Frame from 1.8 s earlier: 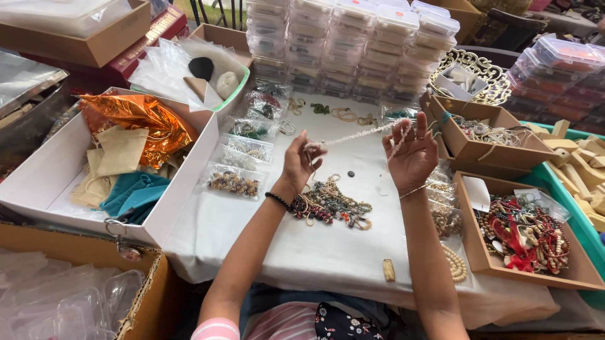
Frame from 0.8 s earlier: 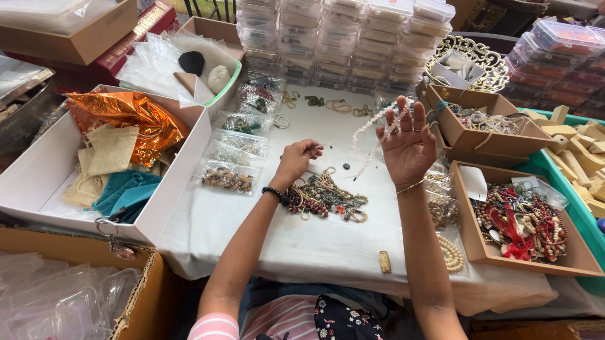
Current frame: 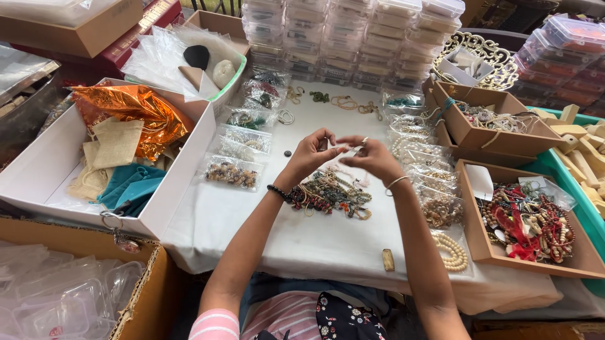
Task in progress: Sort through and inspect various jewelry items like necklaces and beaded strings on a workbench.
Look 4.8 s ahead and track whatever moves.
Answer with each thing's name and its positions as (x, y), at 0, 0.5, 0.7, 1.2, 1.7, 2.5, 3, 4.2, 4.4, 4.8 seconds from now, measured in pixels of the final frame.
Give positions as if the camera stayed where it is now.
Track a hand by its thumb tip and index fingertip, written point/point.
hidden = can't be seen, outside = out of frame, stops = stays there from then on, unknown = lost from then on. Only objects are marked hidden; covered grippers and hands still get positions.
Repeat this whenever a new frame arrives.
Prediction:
pale pink bead strand: (346, 170) (320, 165) (321, 166) (327, 163) (361, 164) (361, 146) (340, 156) (317, 119) (314, 115) (308, 111)
left hand: (340, 148)/(334, 146) (325, 132)/(325, 123) (321, 130)/(320, 123) (330, 139)/(318, 138) (325, 154)/(318, 153) (339, 145)/(359, 164) (331, 152)/(353, 156) (270, 111)/(284, 121) (283, 119)/(286, 128) (310, 180)/(301, 162)
right hand: (341, 162)/(339, 142) (320, 165)/(323, 152) (321, 160)/(321, 157) (329, 156)/(335, 161) (358, 134)/(356, 139) (398, 130)/(385, 100) (373, 134)/(355, 121) (318, 114)/(315, 111) (316, 109)/(311, 103) (335, 134)/(330, 133)

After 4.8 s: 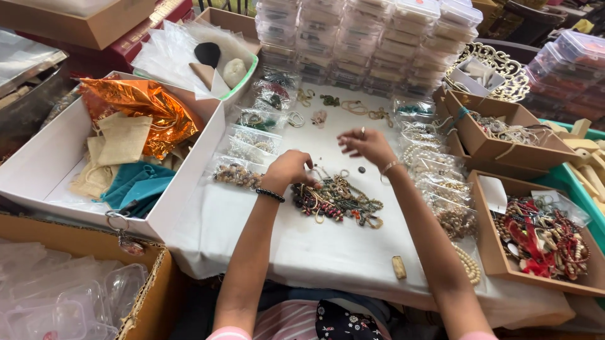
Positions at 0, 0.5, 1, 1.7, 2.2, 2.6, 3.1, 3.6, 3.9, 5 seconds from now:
olive green bead strand: hidden hidden (370, 161) (368, 114) (330, 149) (342, 146) (349, 148) (338, 167) (326, 153) (344, 123)
left hand: (318, 184)/(309, 166) (330, 173)/(325, 164) (362, 169)/(369, 167) (312, 120)/(317, 129) (328, 129)/(340, 129) (317, 123)/(323, 130) (340, 150)/(360, 160) (333, 152)/(349, 157) (321, 135)/(329, 142) (324, 137)/(318, 142)
right hand: (345, 139)/(340, 138) (356, 188)/(360, 184) (384, 145)/(375, 145) (449, 115)/(442, 118) (339, 169)/(339, 149) (349, 154)/(347, 149) (369, 142)/(370, 132) (347, 164)/(341, 156) (358, 143)/(345, 137) (362, 109)/(351, 111)

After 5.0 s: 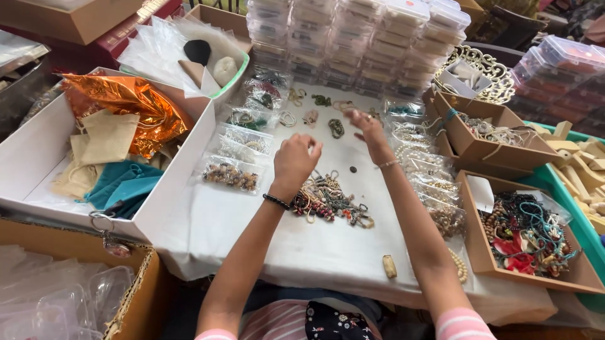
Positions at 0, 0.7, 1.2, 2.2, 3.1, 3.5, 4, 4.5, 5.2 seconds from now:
thin grey-white bead strand: hidden (329, 154) (336, 154) (368, 124) (359, 134) stops
long cream bead necklace: (316, 185) (316, 185) (316, 185) (328, 179) (326, 163) (340, 147) (365, 129) (375, 132) (380, 152)
tangled bunch of bead necklaces: (328, 200) (328, 200) (328, 200) (328, 200) (329, 199) (331, 196) (338, 184) (334, 186) (340, 188)
left hand: (319, 142)/(313, 146) (322, 155)/(318, 154) (328, 137)/(323, 137) (334, 163)/(327, 162) (333, 131)/(334, 132) (333, 133)/(338, 127) (344, 150)/(350, 144) (350, 159)/(343, 156) (347, 163)/(348, 162)
right hand: (356, 113)/(345, 115) (331, 161)/(329, 148) (345, 146)/(340, 141) (379, 94)/(377, 94) (331, 166)/(329, 165) (341, 155)/(335, 154) (380, 112)/(374, 108) (396, 104)/(394, 101) (390, 134)/(385, 128)

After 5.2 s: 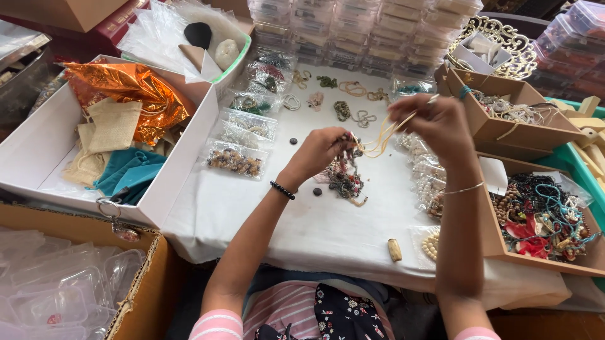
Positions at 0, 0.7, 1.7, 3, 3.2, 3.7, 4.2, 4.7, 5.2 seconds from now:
long cream bead necklace: (386, 135) (354, 154) (410, 151) (425, 154) (433, 155) (436, 156) (437, 156) (438, 154) (438, 160)
red and brown bead strand: hidden hidden (320, 141) (304, 138) (299, 130) (281, 157) stops
tangled bunch of bead necklaces: (343, 173) (344, 165) (331, 177) stops
left hand: (352, 147)/(353, 146) (349, 131)/(351, 123) (309, 102)/(317, 103) (280, 96)/(289, 97) (268, 91)/(278, 92) (343, 169)/(344, 163) (334, 170)/(337, 167) (337, 155)/(340, 151) (335, 152)/(339, 150)
right hand: (397, 115)/(392, 109) (348, 168)/(351, 163) (480, 110)/(465, 113) (539, 122)/(524, 122) (553, 128)/(544, 124) (554, 130)/(544, 127) (565, 135)/(558, 132) stops

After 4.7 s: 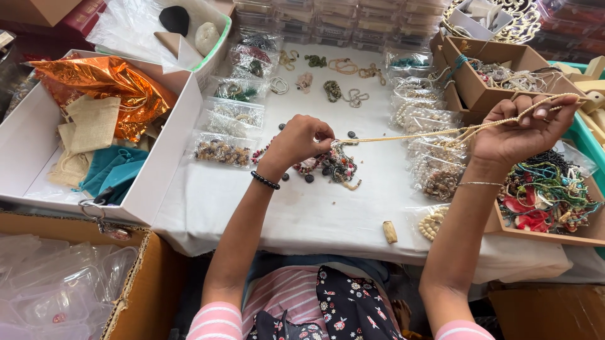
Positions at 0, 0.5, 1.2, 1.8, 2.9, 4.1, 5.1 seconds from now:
long cream bead necklace: (435, 134) (437, 139) (441, 136) (443, 136) (451, 137) (346, 171) (374, 173)
red and brown bead strand: (260, 153) (260, 153) (260, 153) (260, 153) (260, 153) (252, 164) (321, 117)
left hand: (330, 142)/(333, 137) (328, 139)/(332, 136) (344, 160)/(337, 154) (312, 100)/(319, 110) (315, 146)/(325, 136) (336, 127)/(341, 125) (300, 100)/(310, 114)
right hand: (573, 105)/(565, 103) (573, 102)/(564, 103) (575, 106)/(567, 105) (573, 109)/(564, 111) (590, 124)/(586, 118) (334, 147)/(329, 140) (382, 112)/(377, 124)

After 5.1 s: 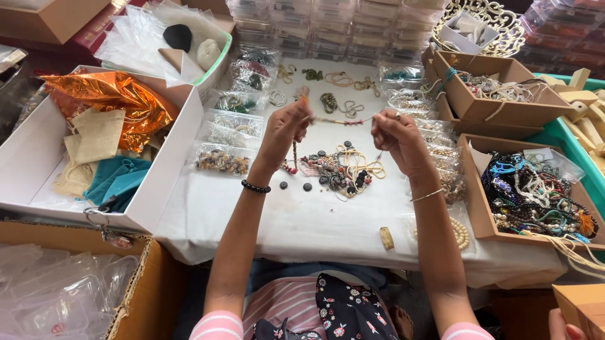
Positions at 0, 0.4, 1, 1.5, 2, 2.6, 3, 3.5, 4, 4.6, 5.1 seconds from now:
red and brown bead strand: (326, 121) (294, 187) stops
tangled bunch of bead necklaces: (336, 173) (336, 173) (349, 180) (344, 179) (346, 177) (350, 183) (344, 181) (345, 181) (342, 180) stops
left hand: (304, 108)/(313, 122) (319, 124)/(319, 139) (360, 170)/(350, 159) (349, 160)/(353, 155) (337, 172)/(350, 163) (350, 185)/(352, 176) (335, 176)/(335, 166) (338, 179)/(345, 168) (343, 179)/(347, 171) (334, 171)/(340, 164) (336, 174)/(345, 164)
right hand: (382, 119)/(377, 130) (360, 166)/(353, 156) (361, 158)/(358, 153) (356, 148)/(353, 142) (367, 170)/(362, 162) (369, 192)/(362, 183) (362, 189)/(359, 180) (362, 186)/(357, 180) (359, 177)/(351, 174) (350, 179)/(347, 170) (356, 178)/(353, 174)

